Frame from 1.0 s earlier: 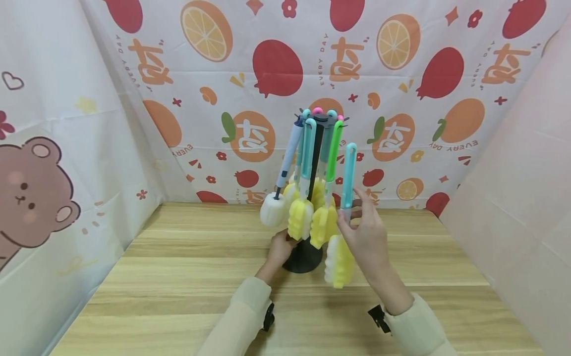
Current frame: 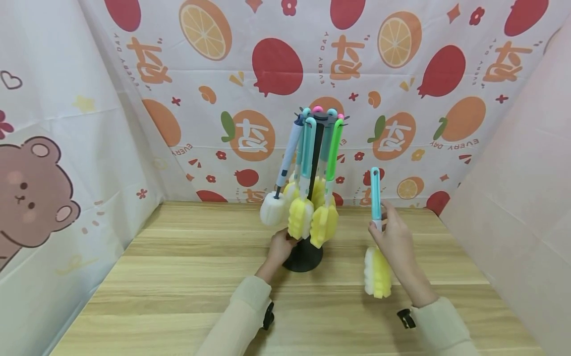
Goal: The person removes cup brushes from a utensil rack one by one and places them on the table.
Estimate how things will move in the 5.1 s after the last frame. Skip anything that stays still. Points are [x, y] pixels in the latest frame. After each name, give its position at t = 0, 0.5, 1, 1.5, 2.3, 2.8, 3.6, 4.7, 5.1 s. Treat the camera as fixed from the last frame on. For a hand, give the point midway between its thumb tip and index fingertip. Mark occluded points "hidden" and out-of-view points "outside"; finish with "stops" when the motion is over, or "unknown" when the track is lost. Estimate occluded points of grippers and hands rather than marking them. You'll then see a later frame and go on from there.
teal-handled yellow and white sponge brush: [377, 226] [393, 236] [400, 243] [410, 254] [417, 265] [420, 266] [422, 270] stops
right hand: [363, 213] [378, 222] [383, 228] [390, 240] [398, 252] [402, 255] [404, 258] [397, 240] [354, 193]

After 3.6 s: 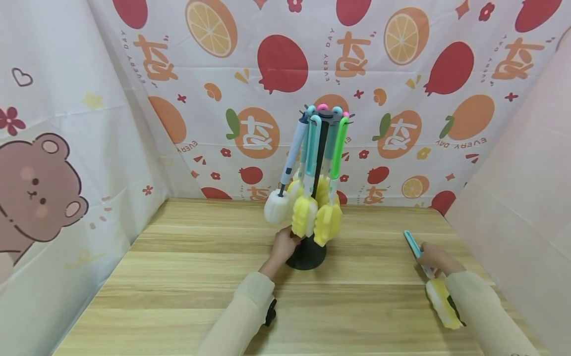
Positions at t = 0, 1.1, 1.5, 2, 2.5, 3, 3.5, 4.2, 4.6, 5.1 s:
green-handled yellow sponge brush: [334, 182] [334, 182] [334, 182] [334, 182] [335, 181] [335, 181] [339, 180] [344, 184] [351, 188] [362, 196]
right hand: [408, 257] [401, 239] [358, 192] [323, 172] [317, 178] [318, 177] [320, 177] [327, 181] [334, 186] [344, 191]

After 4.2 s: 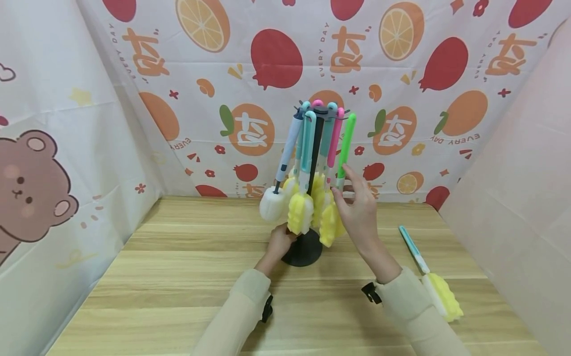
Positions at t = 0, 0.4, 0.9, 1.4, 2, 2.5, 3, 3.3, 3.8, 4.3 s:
green-handled yellow sponge brush: [340, 181] [346, 185] [357, 192] [370, 203] [378, 219] [384, 235] [391, 246] [392, 253] [396, 259] [398, 263]
right hand: [323, 178] [329, 183] [340, 188] [354, 198] [362, 213] [368, 229] [372, 237] [375, 244] [380, 251] [381, 256]

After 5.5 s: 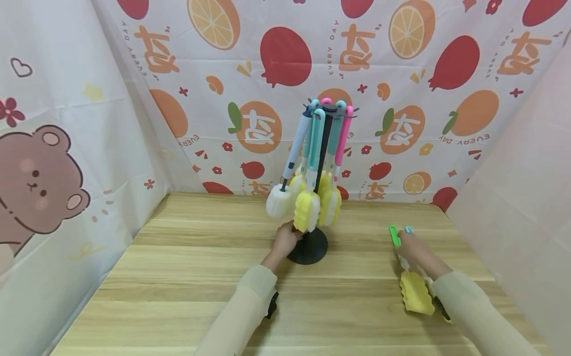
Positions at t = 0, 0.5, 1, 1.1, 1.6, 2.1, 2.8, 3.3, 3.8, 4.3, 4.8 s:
pink-handled yellow and white sponge brush: [337, 168] [337, 168] [337, 168] [337, 168] [337, 169] [338, 169] [344, 167] [347, 166] [355, 168] [363, 177] [367, 194]

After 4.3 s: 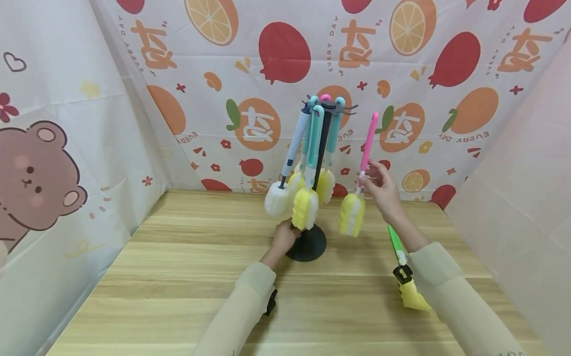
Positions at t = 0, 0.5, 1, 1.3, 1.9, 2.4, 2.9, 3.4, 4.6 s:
pink-handled yellow and white sponge brush: [362, 175] [367, 192] [369, 213] [370, 224] [377, 244] [377, 254] stops
right hand: [347, 168] [352, 183] [354, 205] [354, 215] [362, 236] [362, 251] [361, 253] [361, 251] [345, 204]

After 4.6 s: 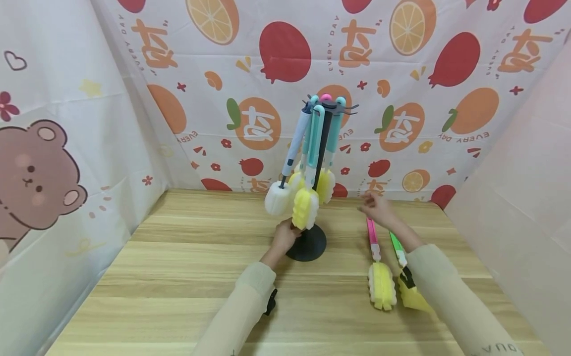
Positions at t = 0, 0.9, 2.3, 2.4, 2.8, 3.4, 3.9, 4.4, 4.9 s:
teal-handled yellow and white sponge brush: [331, 150] [331, 152] [340, 151] [340, 151] [345, 149] [353, 161] [352, 179] [350, 201] [349, 233]
right hand: [345, 203] [317, 148] [326, 144] [327, 144] [333, 142] [339, 154] [338, 169] [336, 190] [334, 223]

